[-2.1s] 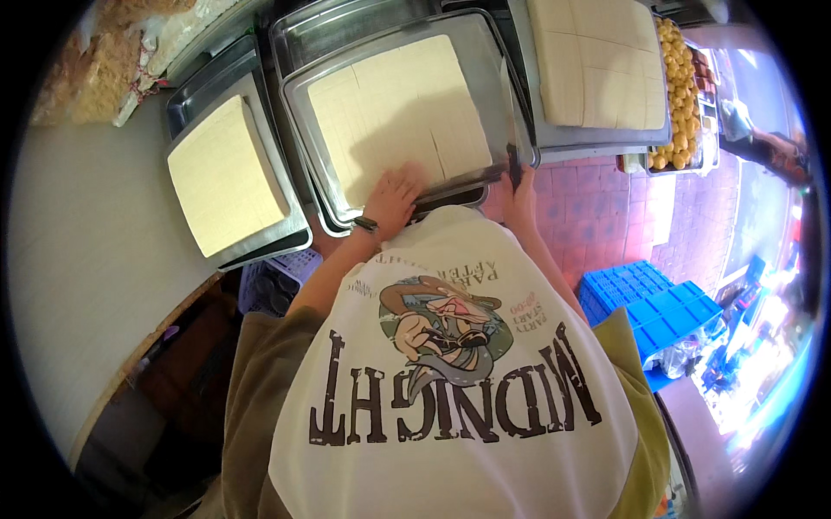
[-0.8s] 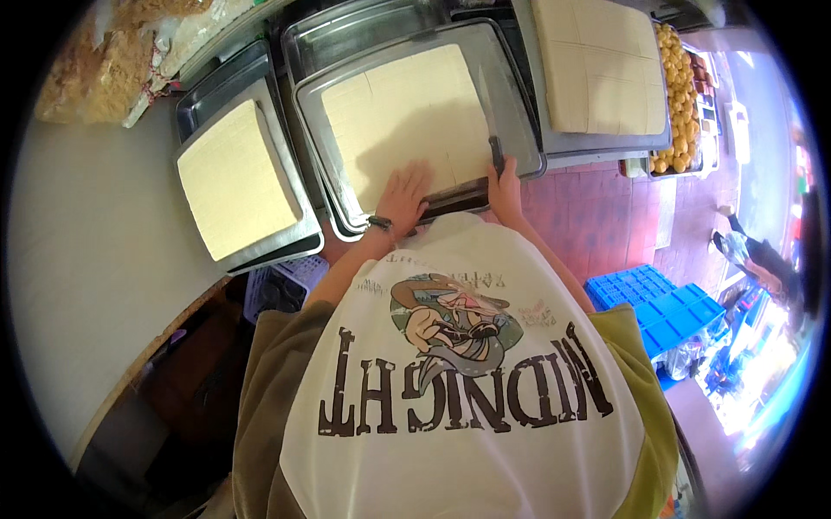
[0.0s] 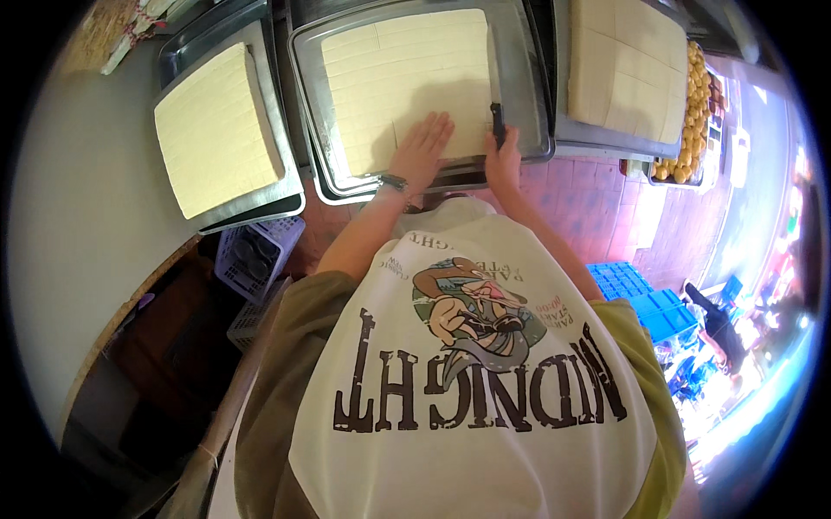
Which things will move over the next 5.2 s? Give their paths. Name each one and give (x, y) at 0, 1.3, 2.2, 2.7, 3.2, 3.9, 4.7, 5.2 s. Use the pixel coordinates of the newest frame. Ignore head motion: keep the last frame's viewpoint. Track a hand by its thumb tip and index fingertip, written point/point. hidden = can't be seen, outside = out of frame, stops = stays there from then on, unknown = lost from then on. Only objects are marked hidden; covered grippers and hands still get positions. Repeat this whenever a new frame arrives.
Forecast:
black-handled kitchen knife: (496, 93) (507, 27) outside outside (463, 118) (203, 166) (150, 129) (159, 123)
left hand: (445, 161)/(450, 121) (339, 89)/(321, 86) (352, 47)/(334, 44) (357, 70)/(324, 56) (254, 169)/(223, 148) (238, 200)/(219, 175) (208, 185)/(193, 159) (201, 179)/(185, 155)
right hand: (490, 134)/(502, 127) (497, 65)/(508, 58) (481, 27)/(491, 24) (496, 36)/(513, 29) (465, 171)/(478, 153) (221, 214)/(223, 201) (161, 157)/(160, 131) (163, 145)/(169, 120)

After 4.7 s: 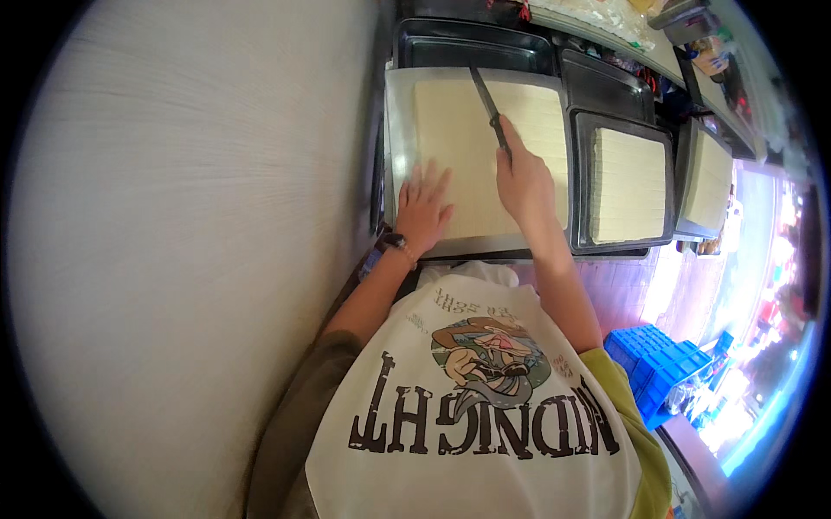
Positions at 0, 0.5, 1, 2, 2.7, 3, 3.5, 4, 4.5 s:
black-handled kitchen knife: (491, 110) (468, 108) (467, 110) (472, 106) (467, 114) (464, 118) (466, 112) (468, 108) (470, 116)
left hand: (448, 208)/(447, 170) (442, 198)/(428, 162) (441, 199)/(423, 163) (415, 137)/(432, 128) (443, 141)/(455, 128) (437, 137)/(447, 121) (420, 177)/(415, 157) (433, 187)/(422, 156) unknown
right hand: (504, 152)/(505, 122) (477, 138)/(480, 114) (477, 142)/(481, 117) (482, 142)/(485, 113) (467, 163)/(476, 126) (468, 165)/(476, 131) (474, 148)/(478, 119) (477, 142)/(480, 114) (480, 148)/(482, 120)

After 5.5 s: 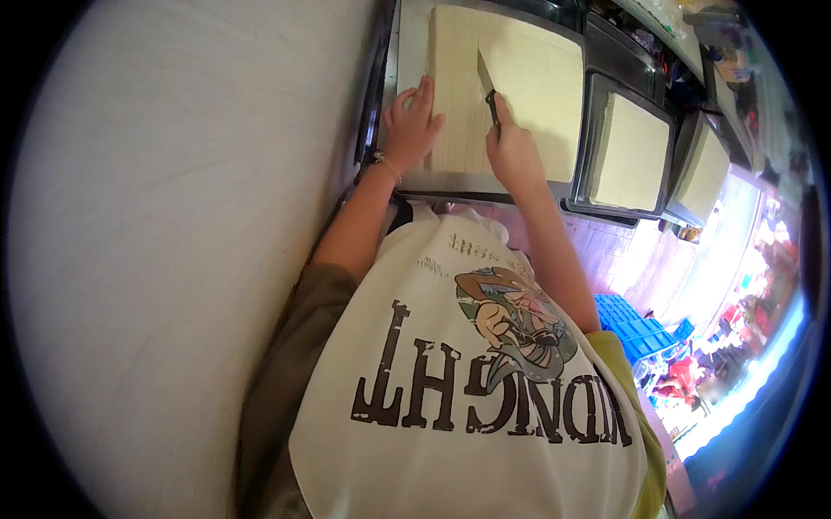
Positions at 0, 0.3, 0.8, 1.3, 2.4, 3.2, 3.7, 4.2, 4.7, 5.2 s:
black-handled kitchen knife: (490, 91) (490, 104) (489, 130) (486, 169) (568, 147) (550, 87) (553, 83) (546, 75) (544, 75) (544, 69)
left hand: (441, 119)/(428, 81) (442, 120)/(429, 82) (445, 118)/(431, 80) (444, 117)/(430, 78) (434, 120)/(421, 80) (466, 57)/(473, 28) (474, 61)/(471, 31) (481, 63)/(473, 30) (482, 63)/(472, 31) (499, 59)/(502, 35)
right hand: (494, 129)/(501, 98) (495, 144)/(502, 111) (494, 172)/(500, 137) (492, 221)/(500, 180) (578, 207)/(580, 166) (554, 135)/(563, 105) (555, 125)/(564, 98) (548, 117)/(557, 88) (546, 117)/(556, 88) (544, 108)/(555, 81)

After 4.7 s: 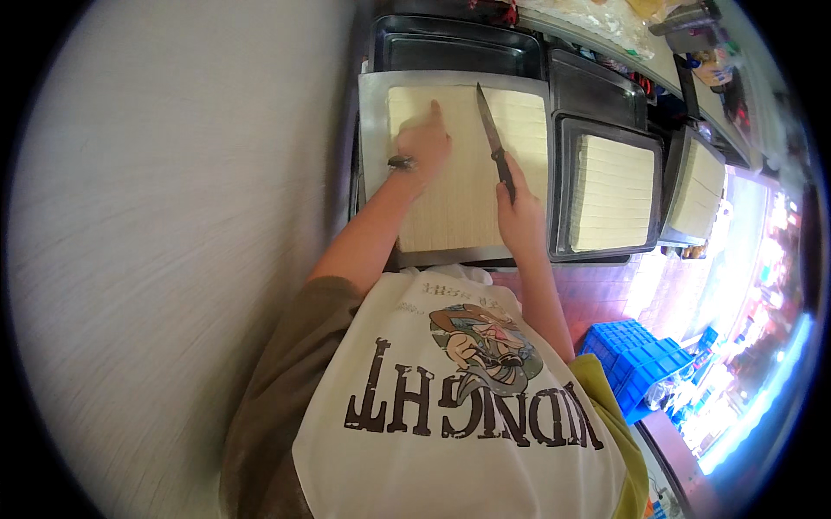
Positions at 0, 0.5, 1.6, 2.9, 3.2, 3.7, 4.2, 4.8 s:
black-handled kitchen knife: (496, 144) (495, 137) (489, 127) (489, 160) (489, 169) (492, 191) (493, 216) (494, 278)
left hand: (443, 134)/(432, 101) (460, 126)/(462, 99) (459, 132)/(464, 107) (427, 177)/(411, 142) (426, 181)/(412, 147) (429, 190)/(417, 156) stops
right hand: (501, 188)/(510, 155) (499, 179)/(508, 147) (495, 166)/(501, 136) (496, 194)/(498, 163) (498, 206)/(500, 175) (501, 228)/(503, 198) (501, 251)/(503, 220) (502, 315)/(504, 284)

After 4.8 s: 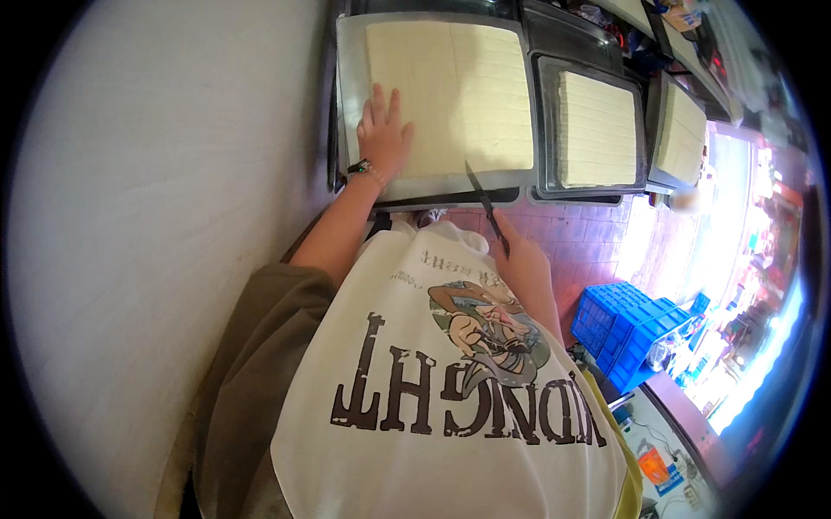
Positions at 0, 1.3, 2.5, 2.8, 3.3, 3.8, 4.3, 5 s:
black-handled kitchen knife: (487, 205) (510, 66) (507, 62) (507, 61) (504, 62) (504, 74) (509, 97) (517, 153)
right hand: (500, 245)/(499, 211) (505, 102)/(511, 76) (503, 101)/(508, 73) (503, 101)/(509, 73) (500, 97)/(505, 72) (502, 112)/(506, 85) (511, 130)/(513, 101) (519, 190)/(523, 158)

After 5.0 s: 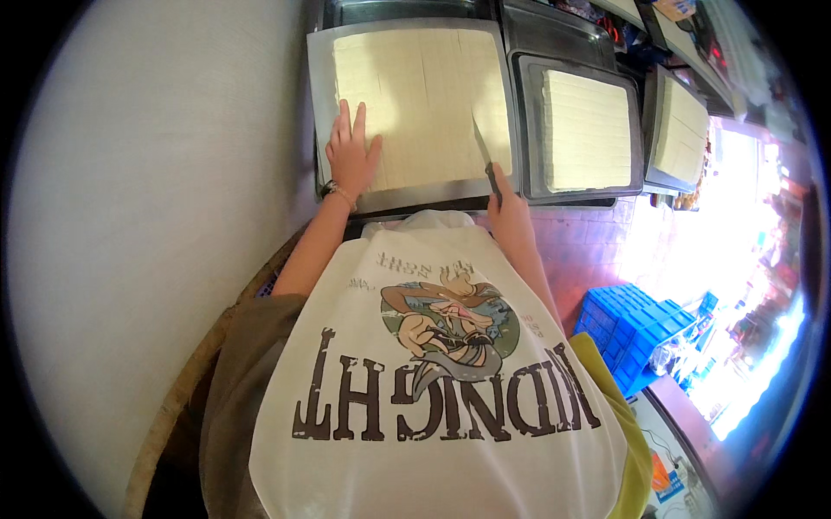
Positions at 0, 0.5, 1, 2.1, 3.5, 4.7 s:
black-handled kitchen knife: (487, 161) (497, 247) (590, 142) (566, 131) (566, 131) hidden
tofu slab on a flat metal sheet: (422, 105) (422, 105) (422, 105) (432, 105) (442, 92) (411, 108)
left hand: (378, 140)/(362, 106) (379, 139)/(364, 105) (373, 138)/(359, 103) (353, 52)/(345, 32) (286, 61)/(284, 75) (304, 195)/(311, 196)
right hand: (494, 198)/(498, 164) (514, 293)/(518, 262) (572, 171)/(586, 167) (509, 199)/(510, 199) (566, 146)/(550, 139) (491, 31)/(487, 42)

